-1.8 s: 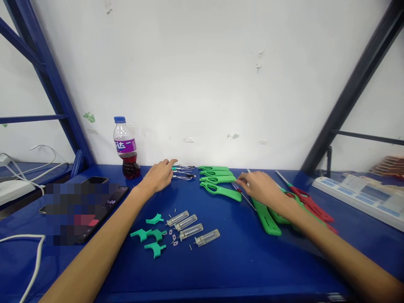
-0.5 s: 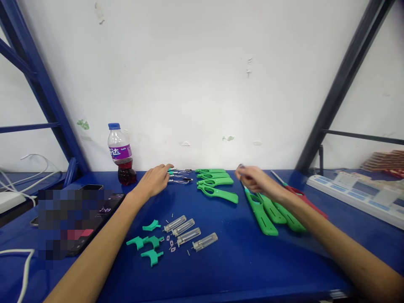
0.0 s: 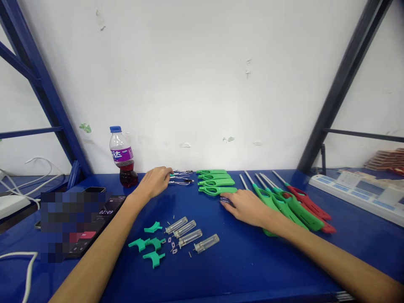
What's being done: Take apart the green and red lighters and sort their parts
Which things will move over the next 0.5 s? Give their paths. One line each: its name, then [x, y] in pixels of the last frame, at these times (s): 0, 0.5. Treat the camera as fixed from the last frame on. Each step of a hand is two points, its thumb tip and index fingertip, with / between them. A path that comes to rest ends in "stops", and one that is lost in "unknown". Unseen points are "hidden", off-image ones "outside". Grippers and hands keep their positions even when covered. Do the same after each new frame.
purple-handled screwdriver: [225, 200] [242, 186]
right hand: [222, 208]/[222, 199] [236, 194]/[237, 186]

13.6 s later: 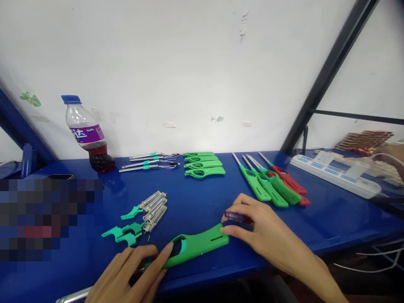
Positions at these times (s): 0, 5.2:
green lighter cover half: [197, 245] [230, 193]
purple-handled screwdriver: [236, 217] [247, 206]
right hand: [220, 227]/[224, 226] [216, 200]/[224, 194]

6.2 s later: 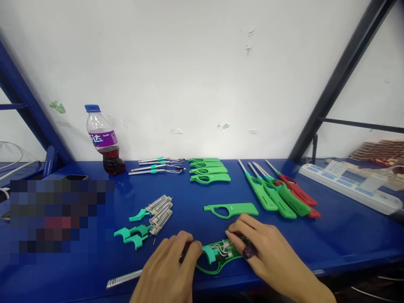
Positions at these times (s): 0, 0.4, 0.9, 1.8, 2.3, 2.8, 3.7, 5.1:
green lighter base half: [222, 255] [220, 255] [222, 256] [224, 256] [223, 250] [208, 265] [208, 265] [221, 256]
purple-handled screwdriver: [249, 251] [252, 248] [255, 245] [253, 240] [257, 247] [232, 266] [197, 221] [255, 259]
teal lighter trigger: [209, 252] [181, 231] [174, 235] stops
clear lighter fuel tank: [230, 245] [233, 242] [232, 241] [233, 233] [231, 230] [203, 245] [189, 219] [178, 215]
metal lighter nozzle with wires: [129, 277] [114, 288] [129, 284] [130, 283] [130, 281] [108, 294] [168, 266] hidden
left hand: [172, 259]/[197, 248] [176, 246]/[187, 230] [196, 250]/[209, 253] [194, 248]/[208, 253] [194, 251]/[207, 236] [181, 252]/[195, 247] [143, 237]/[154, 245] unknown
right hand: [230, 234]/[226, 239] [230, 245]/[225, 246] [243, 235]/[228, 243] [252, 227]/[234, 227] [239, 229]/[228, 227] [208, 250]/[200, 240] [194, 219]/[184, 219] [226, 264]/[218, 247]

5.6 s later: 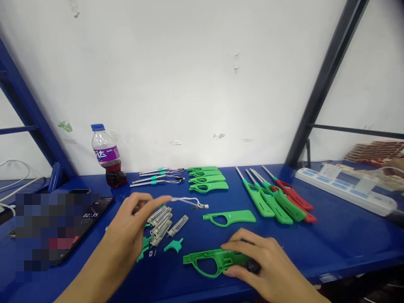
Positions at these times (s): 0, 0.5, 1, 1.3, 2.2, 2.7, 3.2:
green lighter cover half: [230, 217] [230, 217] [230, 217] [229, 219] [214, 199] stops
green lighter base half: [218, 260] [222, 241] [213, 199] [214, 200] [213, 201] [212, 197] [214, 197]
purple-handled screwdriver: [252, 265] [261, 250] [228, 197] [253, 220] [232, 200] [230, 196] hidden
metal lighter nozzle with wires: [170, 199] [160, 183] [159, 184] [164, 184] stops
left hand: [140, 215]/[166, 198] [166, 190]/[166, 182] [162, 196]/[164, 185] [161, 195]/[163, 185] [164, 190]/[163, 182] [162, 188]/[161, 181] [161, 185]/[160, 177]
right hand: [225, 272]/[218, 253] [228, 249]/[225, 235] [216, 201]/[216, 193] [236, 220]/[231, 211] [225, 203]/[223, 197] [222, 201]/[221, 192] [248, 197]/[252, 190]

